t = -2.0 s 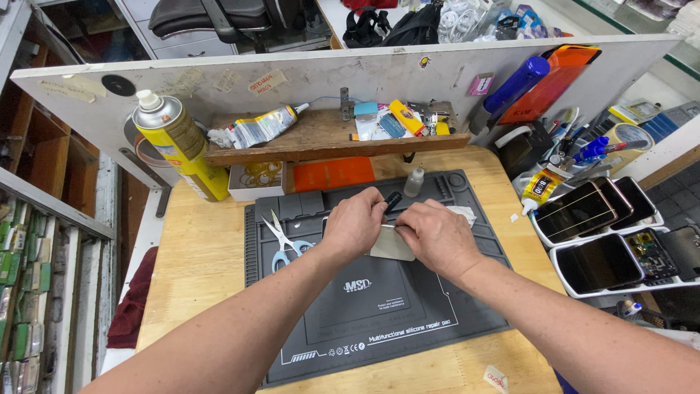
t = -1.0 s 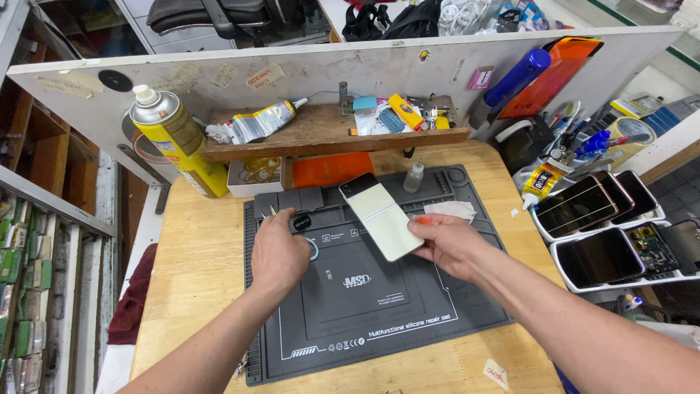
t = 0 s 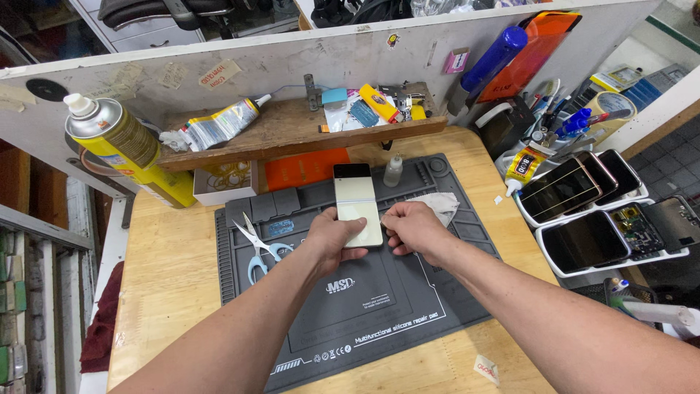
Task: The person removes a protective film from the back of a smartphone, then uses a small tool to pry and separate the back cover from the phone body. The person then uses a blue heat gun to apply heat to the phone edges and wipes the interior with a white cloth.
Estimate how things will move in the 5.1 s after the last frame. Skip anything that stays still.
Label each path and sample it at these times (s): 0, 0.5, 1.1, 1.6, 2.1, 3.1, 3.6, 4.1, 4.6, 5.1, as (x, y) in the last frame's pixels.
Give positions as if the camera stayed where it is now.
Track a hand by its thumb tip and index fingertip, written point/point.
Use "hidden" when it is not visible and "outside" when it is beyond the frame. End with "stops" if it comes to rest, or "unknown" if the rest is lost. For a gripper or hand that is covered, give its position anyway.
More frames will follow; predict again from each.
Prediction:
cream flip smartphone: (357, 205) (358, 206) (357, 204) (357, 205) (356, 205) (344, 214) stops
small clear dropper bottle: (393, 171) (393, 171) (393, 171) (393, 171) (393, 171) (420, 208) (416, 226) (415, 227) (425, 194) (397, 173)
right hand: (382, 218)/(385, 229) (381, 221)/(386, 230) (385, 223)/(387, 230) (384, 226)/(384, 232) (391, 219)/(390, 230) (423, 216)/(422, 200) (418, 237)/(416, 215) (414, 236)/(411, 218) (430, 198)/(425, 182) (397, 182)/(405, 159)

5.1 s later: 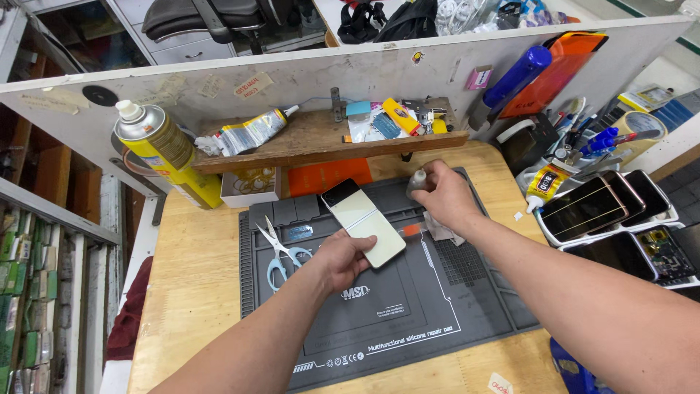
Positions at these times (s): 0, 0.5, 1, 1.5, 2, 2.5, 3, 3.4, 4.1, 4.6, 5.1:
cream flip smartphone: (362, 222) (369, 221) (379, 215) stops
left hand: (373, 235)/(375, 227) (380, 239)/(381, 229) (386, 240)/(385, 229) stops
right hand: (415, 194)/(424, 171) (413, 240)/(411, 237) (413, 239)/(411, 240) stops

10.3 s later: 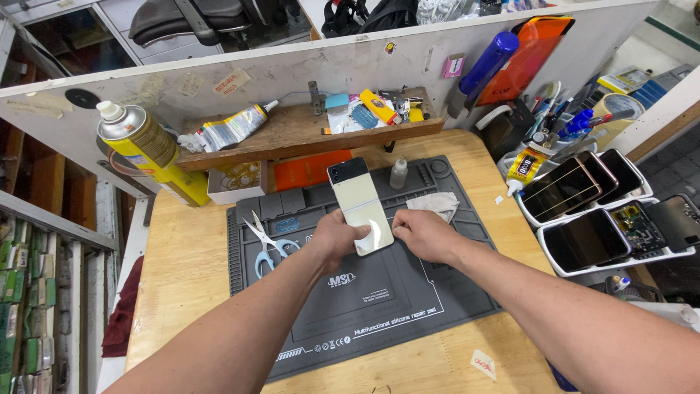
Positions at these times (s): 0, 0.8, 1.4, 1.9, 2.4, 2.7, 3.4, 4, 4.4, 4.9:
cream flip smartphone: (360, 205) (354, 205) (360, 224) stops
left hand: (368, 228)/(366, 217) (365, 222)/(365, 214) (380, 220)/(377, 212) (389, 231)/(385, 220) (389, 229)/(385, 215) (391, 234)/(393, 216) (391, 237)/(389, 221) (393, 245)/(398, 199) stops
right hand: (394, 231)/(397, 232) (392, 228)/(395, 232) (396, 219)/(394, 208) (405, 218)/(404, 210) (409, 217)/(409, 213) (410, 217)/(412, 210) (410, 227)/(412, 229) (407, 218)/(405, 219) (408, 219)/(407, 220) (406, 226)/(407, 228)

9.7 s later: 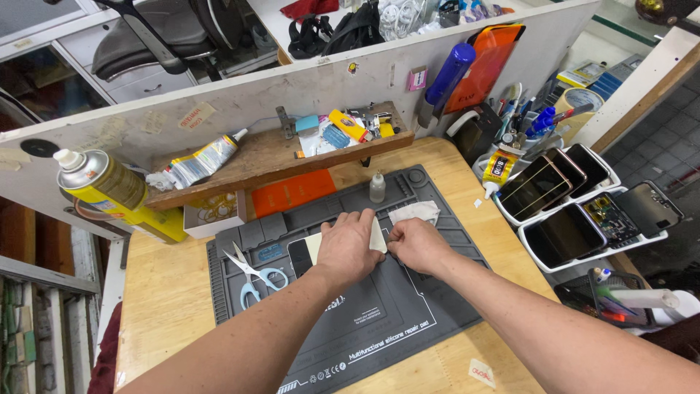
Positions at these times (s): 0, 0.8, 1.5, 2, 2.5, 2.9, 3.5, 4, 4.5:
cream flip smartphone: (337, 248) (336, 248) (335, 248) (347, 254) (351, 261) (348, 262) (345, 265) (357, 260) (362, 264)
small orange pry tool: hidden hidden hidden (396, 220) (384, 222) (384, 206) (344, 197) (317, 203) (337, 205)
small clear dropper bottle: (377, 187) (377, 187) (377, 187) (377, 187) (377, 187) (377, 187) (379, 164) (379, 164) (403, 196)
left hand: (381, 261)/(371, 223) (380, 261)/(370, 225) (379, 261)/(368, 227) (384, 244)/(360, 204) (366, 244)/(361, 239) (355, 240)/(356, 237) (329, 227)/(345, 232) (319, 230)/(338, 236) (334, 228)/(348, 231)
right hand: (390, 246)/(392, 244) (389, 244)/(392, 243) (388, 245)/(392, 244) (384, 228)/(384, 225) (381, 213)/(378, 212) (371, 214)/(376, 203) (384, 177)/(398, 162) (377, 173)/(387, 152) (408, 198)/(408, 191)

